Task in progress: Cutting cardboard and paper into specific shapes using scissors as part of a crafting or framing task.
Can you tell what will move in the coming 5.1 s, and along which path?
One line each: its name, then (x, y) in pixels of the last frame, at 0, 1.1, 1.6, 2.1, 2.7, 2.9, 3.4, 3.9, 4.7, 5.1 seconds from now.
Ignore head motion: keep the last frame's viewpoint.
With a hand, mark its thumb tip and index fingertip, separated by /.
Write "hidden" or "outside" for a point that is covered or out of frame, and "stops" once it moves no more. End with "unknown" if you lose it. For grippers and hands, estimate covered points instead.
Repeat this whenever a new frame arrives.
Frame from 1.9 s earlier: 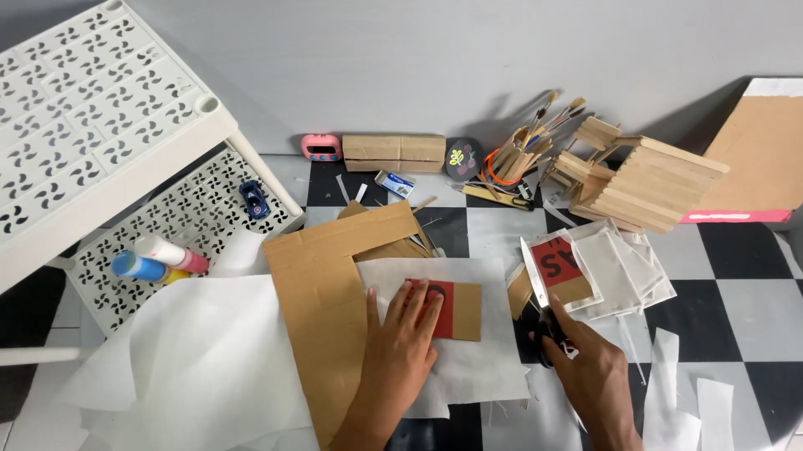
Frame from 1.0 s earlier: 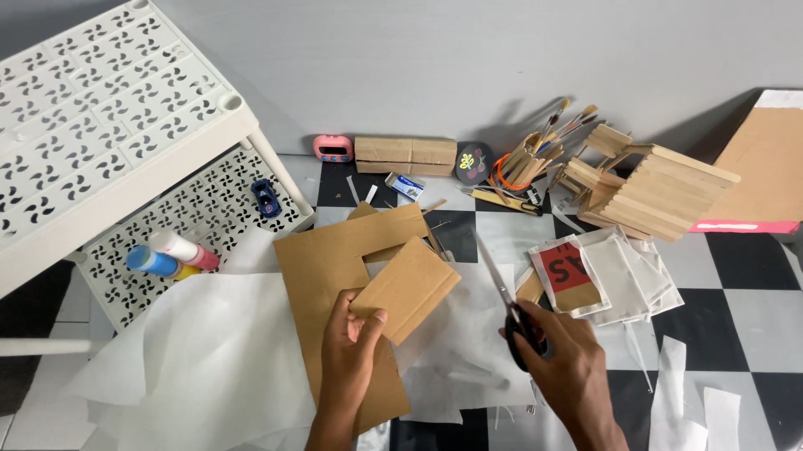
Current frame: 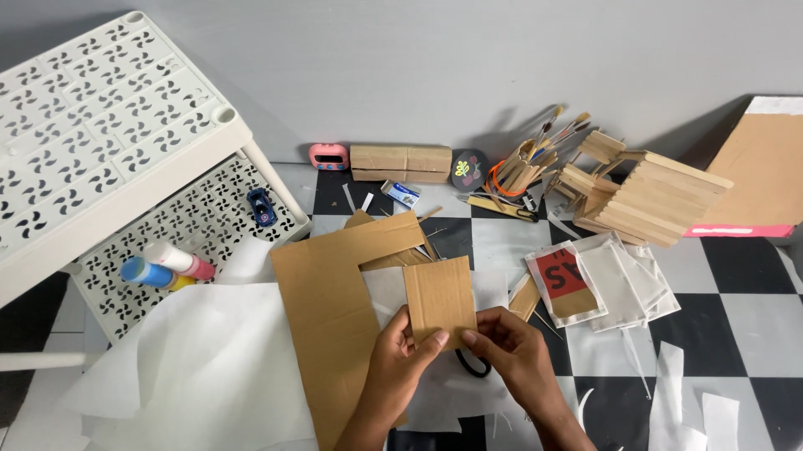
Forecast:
small cardboard rectangle with red printed side: (440, 303) (416, 290) (413, 280) (404, 286) (378, 283) (376, 281) (376, 282) (376, 282) (387, 284) (386, 284)
black-handled scissors: (467, 351) (467, 351) (467, 351) (467, 351) (459, 316) (475, 306) (491, 309) (485, 305) stops
small white paper sheet: (449, 370) (449, 370) (449, 370) (449, 370) (449, 370) (449, 370) (449, 370) (446, 331) (451, 340) (450, 344)
left hand: (441, 341)/(442, 317) (410, 315)/(414, 307) (406, 310)/(410, 303) (399, 312)/(403, 302) (374, 308)/(382, 291) (373, 307)/(381, 297) (373, 308)/(383, 296) (373, 308)/(380, 296) (389, 311)/(392, 299) (387, 310)/(390, 296)

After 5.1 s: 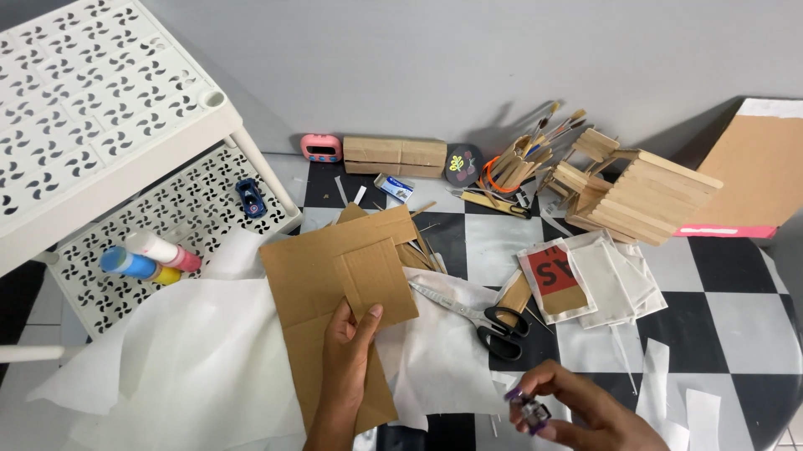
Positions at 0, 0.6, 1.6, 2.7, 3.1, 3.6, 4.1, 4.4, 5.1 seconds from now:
small cardboard rectangle with red printed side: (376, 284) (375, 286) (388, 297) (385, 291) (438, 315) (487, 347) (473, 339) (474, 332) (444, 297)
black-handled scissors: (478, 318) (478, 318) (478, 318) (478, 318) (478, 318) (478, 318) (519, 299) (515, 302) (528, 312)
small white paper sheet: (439, 345) (439, 345) (439, 345) (439, 345) (439, 345) (441, 333) (445, 337) (466, 350) (466, 350)
purple stapler: (529, 411) (498, 360) (502, 342) (537, 368) (553, 378) stops
left hand: (377, 312)/(380, 297) (377, 313)/(381, 300) (377, 314)/(379, 305) (386, 318)/(373, 297) (430, 343)/(416, 304) (445, 402)/(447, 337) (475, 401)/(480, 339) (473, 380)/(474, 329) (415, 325)/(423, 326)
right hand: (539, 424)/(516, 394) (477, 368)/(476, 355) (485, 340)/(497, 325) (521, 375)/(528, 335) (491, 366)/(500, 322) (509, 358)/(511, 329) (518, 340)/(527, 304) (515, 336)/(525, 302) (511, 341)/(531, 317)

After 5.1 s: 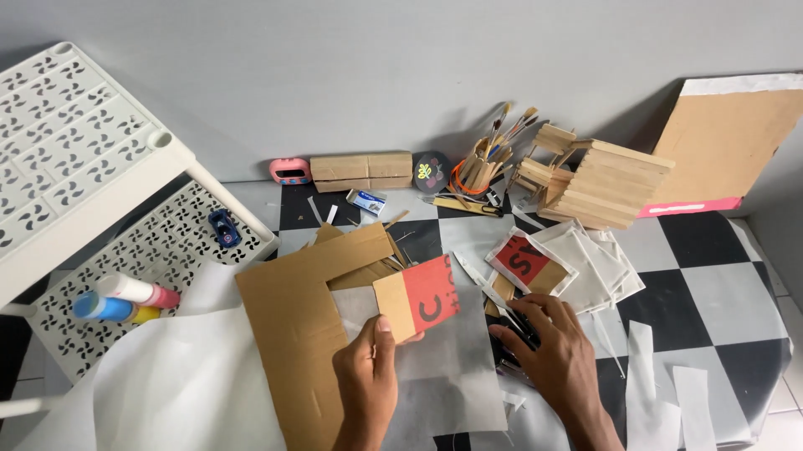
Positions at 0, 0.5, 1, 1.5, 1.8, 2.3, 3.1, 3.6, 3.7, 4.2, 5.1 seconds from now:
small cardboard rectangle with red printed side: (418, 299) (512, 309) (478, 330) (466, 329) (464, 343) (461, 348) (458, 345) (457, 333) (456, 328) (456, 319) (449, 318)
black-handled scissors: (501, 304) (488, 289) stops
small white paper sheet: (433, 361) (429, 359) (434, 361) (429, 373) (431, 393) (439, 421) (442, 423) (456, 407) (456, 402) (443, 377) (431, 364)
left hand: (391, 330)/(401, 330) (433, 309)/(440, 279) (438, 301)/(459, 283) (445, 304)/(453, 283) (448, 329)/(447, 312) (437, 349)/(432, 321) (433, 350)/(432, 317) (434, 335)/(430, 305) (434, 331)/(427, 304) (430, 323)/(424, 299) (425, 318)/(420, 301)
right hand: (490, 335)/(508, 309) (529, 311)/(536, 279) (496, 319)/(494, 321) (486, 319)/(488, 309) (483, 331)/(495, 309) (479, 350)/(483, 333) (481, 357)/(485, 342) (497, 343)/(491, 330) (493, 349)/(491, 332) (493, 342)/(492, 326) (488, 339)/(487, 325)

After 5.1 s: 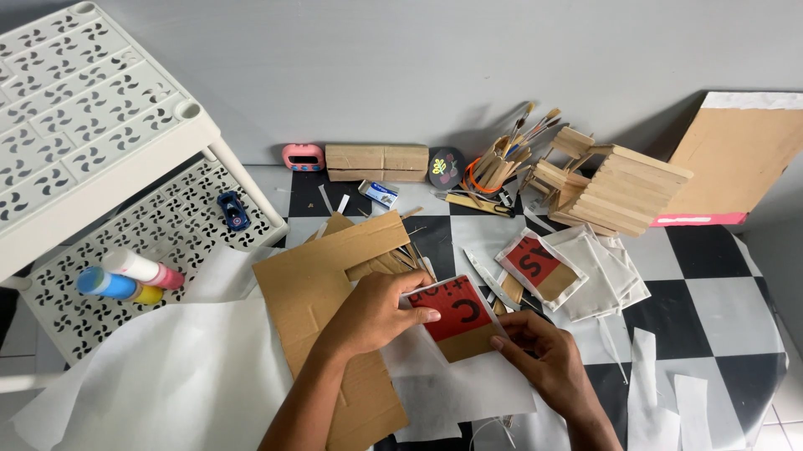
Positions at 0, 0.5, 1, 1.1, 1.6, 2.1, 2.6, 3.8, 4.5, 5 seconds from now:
small cardboard rectangle with red printed side: (455, 319) (463, 330) hidden hidden hidden hidden hidden (454, 282) (458, 280) (463, 288)
small white paper sheet: (449, 366) (450, 370) (451, 312) (450, 302) (434, 299) (431, 295) (432, 292) (421, 275) (427, 272) (437, 275)
purple stapler: hidden hidden hidden hidden hidden hidden hidden (525, 375) (449, 365) (448, 355)
large L-shaped cardboard sheet: (309, 313) (309, 313) (300, 291) (297, 283) (306, 307) stops
left hand: (433, 318)/(428, 301) (436, 329)/(439, 303) (423, 321)/(425, 323) (425, 321)/(424, 327) (411, 323)/(411, 332) (379, 343)/(410, 347) (418, 330)/(427, 341) (416, 313)/(422, 315) (425, 313)/(430, 312) (433, 318)/(436, 323)
right hand: (493, 343)/(492, 329) (475, 324)/(474, 301) (475, 336)/(471, 326) (471, 333)/(468, 330) (453, 343)/(458, 342) (455, 340)/(461, 341) (457, 337)/(459, 344) (505, 387)/(522, 359) (447, 354)/(445, 335) (444, 343)/(445, 312)

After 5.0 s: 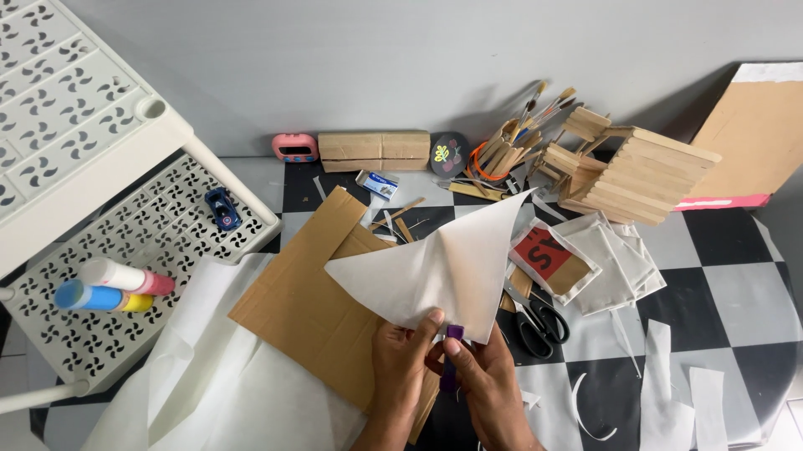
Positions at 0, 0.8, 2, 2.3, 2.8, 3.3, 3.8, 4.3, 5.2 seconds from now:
small cardboard rectangle with red printed side: (467, 286) (465, 283) (462, 282) (458, 285) (441, 302) (410, 348) (408, 366) (403, 350) (385, 345)
small white paper sheet: (439, 272) (435, 275) (438, 276) (435, 282) (441, 294) (422, 334) (419, 346) (416, 330) (412, 327)
purple stapler: (452, 356) (442, 350) (442, 340) (434, 347) (497, 353) hidden hidden hidden (514, 362)
left hand: (436, 317)/(440, 322) (434, 319)/(439, 328) (449, 333)/(441, 316) (436, 324)/(436, 320) (415, 329)/(415, 317) (375, 360)/(378, 339) (371, 367)/(383, 353) (363, 402)/(391, 352) (415, 369)/(385, 331)
right hand: (447, 344)/(448, 310) (453, 341)/(444, 328) (446, 337)/(438, 324) (443, 340)/(435, 327) (491, 370)/(498, 336) (522, 356)/(512, 346) (466, 380)/(472, 337) (458, 360)/(462, 323) (541, 337)/(539, 308)

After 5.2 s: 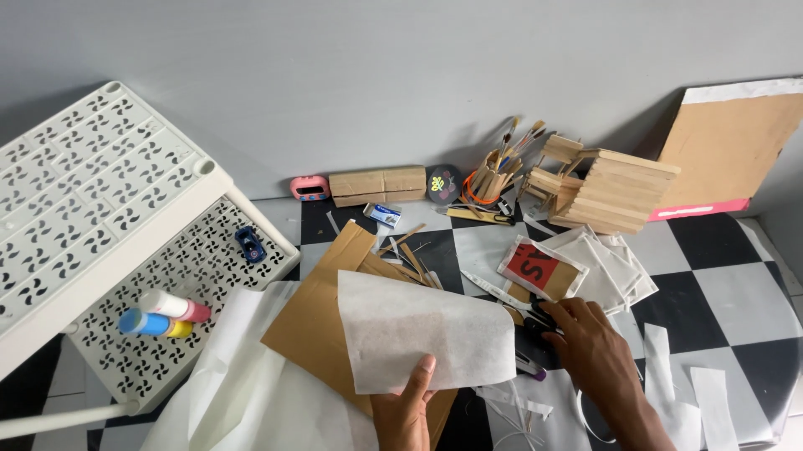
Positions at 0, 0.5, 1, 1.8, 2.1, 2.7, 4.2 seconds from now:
small cardboard rectangle with red printed side: (401, 350) (402, 344) (388, 289) (391, 274) stops
black-handled scissors: (523, 309) (560, 344) (556, 374) (473, 344) stops
small white paper sheet: (424, 332) (425, 325) (426, 280) (424, 273) (422, 277) stops
left hand: (429, 368)/(400, 338) (433, 358)/(399, 331) (425, 296)/(402, 277) (432, 287)/(417, 277) (433, 293)/(406, 277) (443, 298)/(419, 277) (446, 303)/(421, 283)
right hand: (546, 334)/(541, 307) (584, 359)/(557, 339) (562, 415)/(544, 376) (477, 387)/(457, 348) (479, 385)/(457, 346) (474, 384)/(457, 348) (472, 383)/(460, 353)

